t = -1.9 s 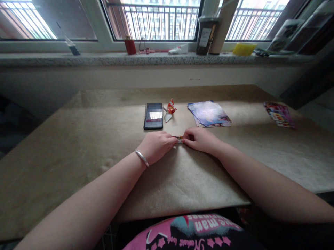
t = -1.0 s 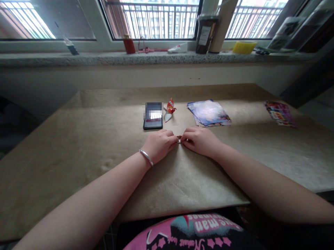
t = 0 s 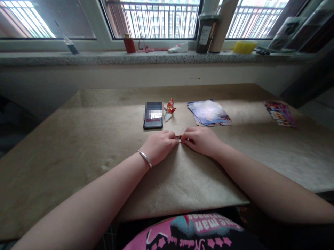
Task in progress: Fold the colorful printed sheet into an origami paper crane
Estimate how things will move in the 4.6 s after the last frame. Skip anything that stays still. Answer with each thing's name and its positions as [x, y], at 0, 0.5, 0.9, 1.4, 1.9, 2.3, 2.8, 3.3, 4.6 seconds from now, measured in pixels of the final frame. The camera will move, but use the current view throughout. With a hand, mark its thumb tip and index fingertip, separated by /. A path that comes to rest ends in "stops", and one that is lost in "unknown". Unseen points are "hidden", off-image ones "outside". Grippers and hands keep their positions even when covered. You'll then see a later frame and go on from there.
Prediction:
left hand: [175, 145]/[178, 144] [174, 146]/[178, 144] [174, 145]/[177, 144] [173, 145]/[177, 145] [173, 145]/[177, 145] [172, 146]/[179, 145] [171, 144]/[172, 147] [168, 145]/[171, 148] [176, 145]/[179, 141]
right hand: [184, 141]/[183, 143] [185, 142]/[185, 145] [184, 143]/[185, 145] [189, 142]/[189, 145] [195, 141]/[193, 144] [186, 142]/[184, 144] [186, 143]/[185, 145] [190, 142]/[190, 146] [185, 143]/[183, 137]

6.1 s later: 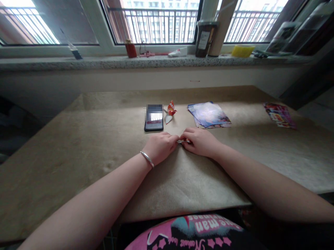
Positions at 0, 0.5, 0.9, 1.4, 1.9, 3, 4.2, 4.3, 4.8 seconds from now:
right hand: [184, 143]/[181, 141] [184, 141]/[181, 141] [183, 140]/[181, 141] [182, 138]/[181, 138] [182, 141]/[182, 139] [189, 142]/[189, 144] [188, 140]/[185, 143] [188, 142]/[183, 144] [184, 144]/[181, 144]

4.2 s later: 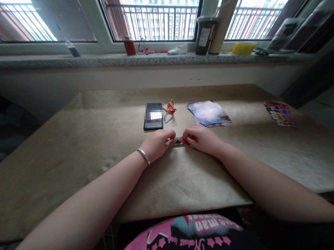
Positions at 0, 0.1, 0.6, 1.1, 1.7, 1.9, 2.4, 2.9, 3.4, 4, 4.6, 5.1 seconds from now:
left hand: [171, 141]/[173, 142] [171, 141]/[174, 143] [177, 143]/[178, 143] [176, 142]/[177, 141] [175, 143]/[177, 143] [175, 143]/[178, 143] [180, 146]/[178, 148] [178, 146]/[180, 141] [178, 147]/[179, 139] [180, 148]/[179, 139] [179, 151]/[179, 139] [176, 145]/[178, 142]
right hand: [188, 138]/[185, 142] [187, 140]/[183, 143] [184, 143]/[181, 143] [181, 138]/[181, 139] [181, 140]/[183, 142] [182, 142]/[185, 144] [185, 139]/[185, 139] [183, 138]/[182, 139] [181, 137]/[179, 129] [181, 148]/[179, 135] [184, 155]/[179, 138] [186, 143]/[182, 144]

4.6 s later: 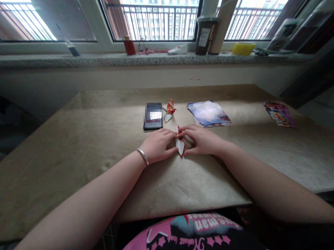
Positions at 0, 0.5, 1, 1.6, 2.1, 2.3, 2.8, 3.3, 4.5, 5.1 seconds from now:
left hand: [179, 151]/[179, 139] [176, 145]/[178, 142] [174, 144]/[176, 142] [174, 144]/[176, 144] [176, 147]/[174, 145] [176, 146]/[174, 146] [176, 143]/[174, 145] [174, 143]/[172, 144] [174, 141]/[172, 142] [175, 140]/[172, 141]
right hand: [184, 155]/[178, 138] [186, 143]/[182, 144] [183, 145]/[182, 144] [185, 142]/[182, 145] [186, 143]/[183, 145] [185, 145]/[183, 145] [183, 142]/[182, 143] [182, 143]/[182, 142] [181, 142]/[180, 142] [180, 139]/[184, 141]

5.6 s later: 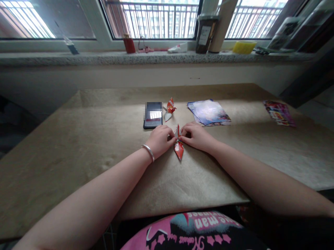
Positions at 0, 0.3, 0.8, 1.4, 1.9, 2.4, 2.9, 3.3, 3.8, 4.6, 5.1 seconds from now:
left hand: [176, 139]/[173, 140] [175, 139]/[175, 135] [176, 139]/[176, 139] [172, 143]/[179, 143] [171, 144]/[177, 144] [165, 144]/[178, 144] [174, 140]/[175, 134] [176, 142]/[173, 139] [175, 141]/[173, 138] [174, 141]/[174, 142] [174, 138]/[175, 139]
right hand: [180, 138]/[184, 139] [180, 138]/[184, 139] [179, 138]/[182, 139] [181, 141]/[183, 141] [184, 141]/[180, 144] [188, 138]/[182, 144] [183, 141]/[181, 141] [179, 144]/[180, 142] [180, 142]/[181, 142] [184, 140]/[183, 141] [185, 139]/[181, 139]

